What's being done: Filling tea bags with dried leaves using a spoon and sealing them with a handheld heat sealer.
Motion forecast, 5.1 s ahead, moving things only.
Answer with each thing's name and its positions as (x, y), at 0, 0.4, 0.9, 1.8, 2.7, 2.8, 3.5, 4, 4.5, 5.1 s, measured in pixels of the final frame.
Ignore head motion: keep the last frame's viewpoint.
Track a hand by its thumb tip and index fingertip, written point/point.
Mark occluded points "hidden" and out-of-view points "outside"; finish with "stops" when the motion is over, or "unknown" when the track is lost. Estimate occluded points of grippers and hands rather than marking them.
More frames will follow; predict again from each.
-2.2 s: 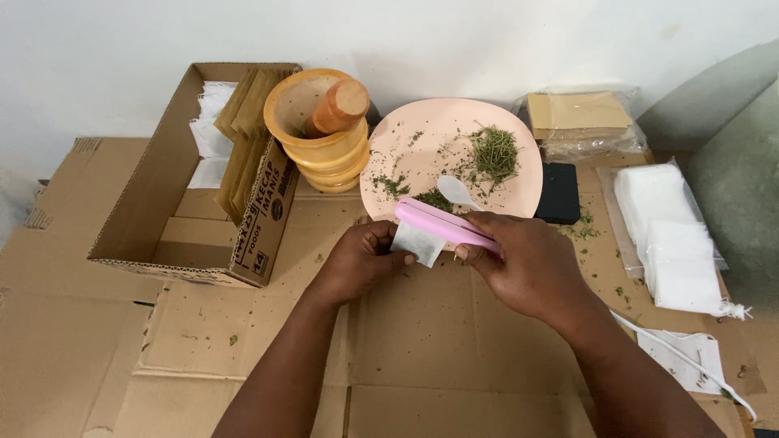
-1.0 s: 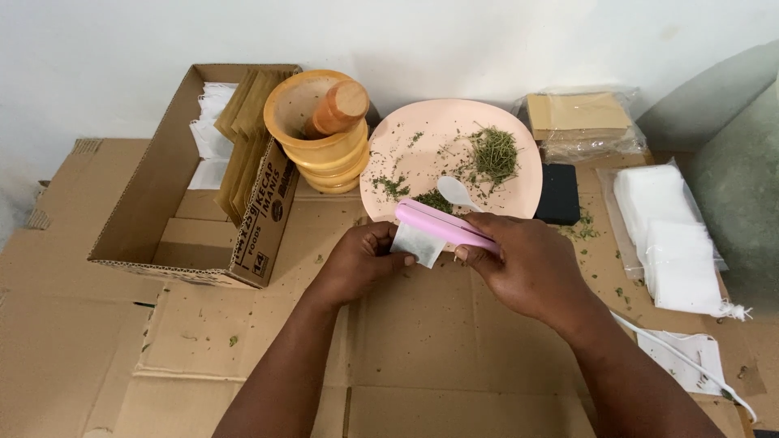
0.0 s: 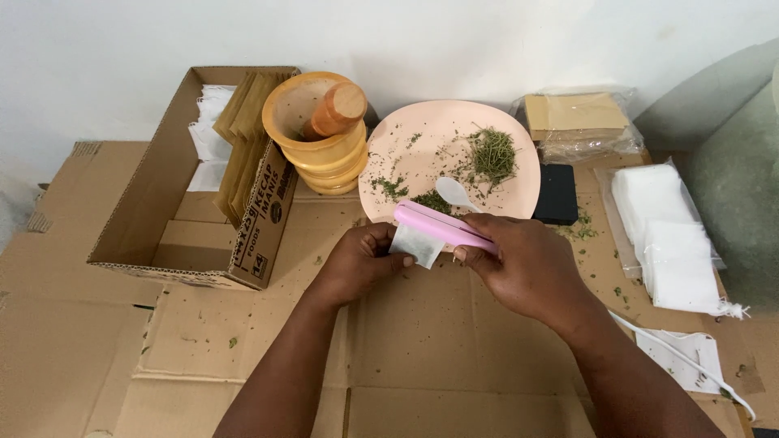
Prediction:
pink handheld heat sealer: (460, 232) (461, 232) (461, 233) (462, 232) (461, 233) (461, 233) (572, 180) (592, 204) (592, 205) (597, 217)
right hand: (465, 240)/(463, 216) (464, 240)/(463, 216) (465, 242)/(462, 219) (465, 243)/(463, 218) (466, 241)/(465, 216) (466, 242)/(465, 217) (561, 193)/(573, 172) (588, 216)/(608, 227) (586, 196)/(612, 198) (444, 245)/(438, 230)

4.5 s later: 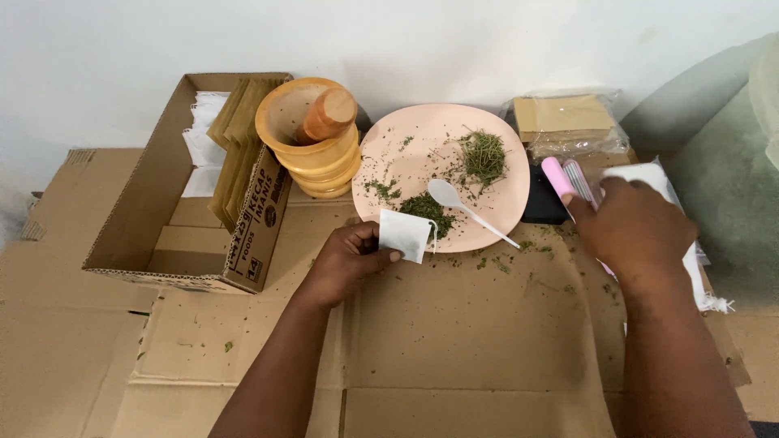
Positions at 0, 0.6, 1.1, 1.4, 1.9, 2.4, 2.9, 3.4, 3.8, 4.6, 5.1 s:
filled white tea bag: (404, 236) (410, 242) (413, 246) (404, 252) (396, 247) (396, 243) (396, 243) (396, 244) stops
left hand: (401, 256)/(401, 248) (410, 260)/(407, 247) (410, 264)/(410, 253) (386, 242)/(391, 238) (382, 236)/(385, 234) (381, 243)/(377, 233) (378, 243)/(374, 232) (378, 243)/(373, 232) (379, 242)/(375, 232) (378, 241)/(373, 233) (368, 227)/(366, 225)
right hand: (573, 195)/(599, 197) (436, 245)/(430, 230) (440, 248)/(435, 248) (431, 257)/(427, 255) (430, 259)/(421, 249) (425, 263)/(418, 252) (425, 268)/(418, 255) (426, 266)/(418, 257) (427, 265)/(419, 256) (429, 265)/(420, 254) (514, 153)/(518, 138)

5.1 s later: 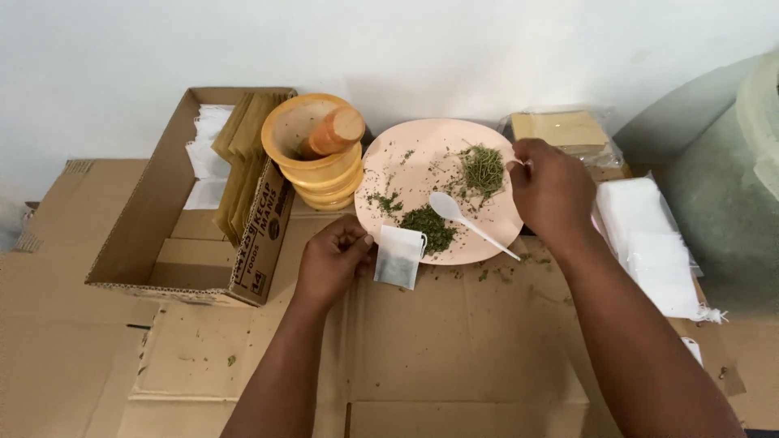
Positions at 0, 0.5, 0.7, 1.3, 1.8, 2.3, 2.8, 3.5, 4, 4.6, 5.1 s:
brown kraft paper pouch: hidden hidden hidden hidden hidden hidden (473, 105) (460, 188) (468, 193) (438, 225) (435, 228)
left hand: (370, 239)/(369, 237) (369, 239)/(370, 234) (369, 239)/(370, 235) (369, 237)/(370, 235) (369, 237)/(372, 235) (369, 237)/(371, 236) (360, 231)/(364, 232) (425, 193)/(436, 192) (428, 195)/(429, 178) (409, 207)/(420, 189) (418, 219)/(420, 185)
right hand: (513, 168)/(516, 153) (511, 144)/(525, 144) (517, 142)/(523, 149) (517, 143)/(519, 140) (507, 152)/(510, 142) (496, 139)/(504, 131) (489, 132)/(490, 121) (471, 218)/(467, 223) (518, 212)/(522, 183) (482, 222)/(486, 197) (473, 229)/(483, 205)

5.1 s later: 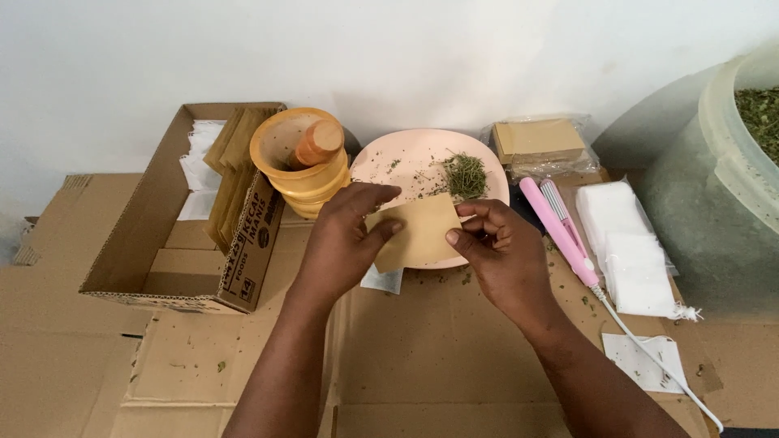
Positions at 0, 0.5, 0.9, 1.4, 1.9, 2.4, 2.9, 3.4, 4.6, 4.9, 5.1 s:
brown kraft paper pouch: (414, 232) (417, 234) (417, 235) (415, 239) (409, 249) (409, 253) (410, 254) (407, 258) (395, 258) stops
left hand: (397, 224)/(398, 192) (412, 237)/(409, 196) (413, 235)/(410, 200) (420, 247)/(415, 200) (417, 247)/(411, 217) (414, 251)/(416, 225) (420, 256)/(417, 216) (411, 242)/(414, 221) (397, 232)/(395, 213) stops
right hand: (451, 233)/(460, 210) (449, 235)/(456, 214) (446, 237)/(454, 219) (440, 240)/(447, 224) (438, 242)/(440, 226) (436, 244)/(437, 226) (437, 245)/(439, 228) (430, 247)/(440, 233) (436, 248)/(421, 228) stops

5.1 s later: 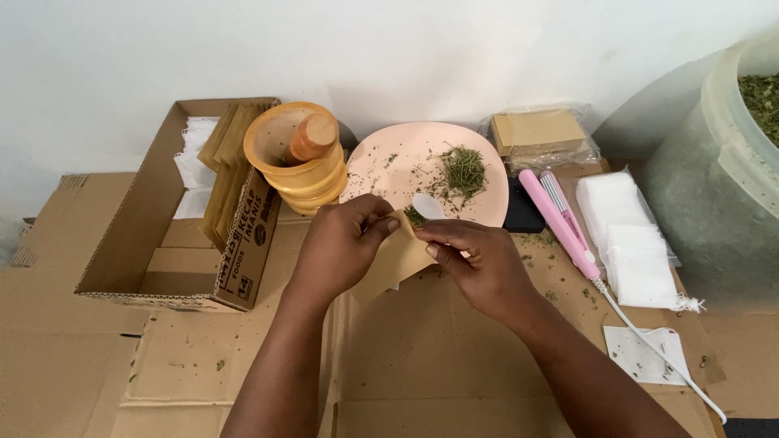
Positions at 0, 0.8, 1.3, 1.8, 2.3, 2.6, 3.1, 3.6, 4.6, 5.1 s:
brown kraft paper pouch: (392, 255) (404, 264) (409, 240) (410, 233) (408, 219) (413, 235) (414, 232) (416, 223) (403, 223) (405, 223)
left hand: (392, 220)/(394, 212) (411, 236)/(415, 219) (393, 250)/(403, 221) (385, 241)/(396, 219) (378, 222)/(380, 196) (386, 217)/(391, 203) (374, 206)/(375, 197) (370, 218)/(370, 175) (349, 208)/(356, 175) (365, 209)/(360, 170)
right hand: (432, 244)/(417, 228) (428, 243)/(429, 237) (438, 231)/(439, 226) (435, 235)/(430, 233) (448, 234)/(443, 233) (436, 241)/(426, 251) (442, 229)/(429, 255) (440, 219)/(424, 243) (457, 249)/(436, 229) (453, 236)/(441, 237)

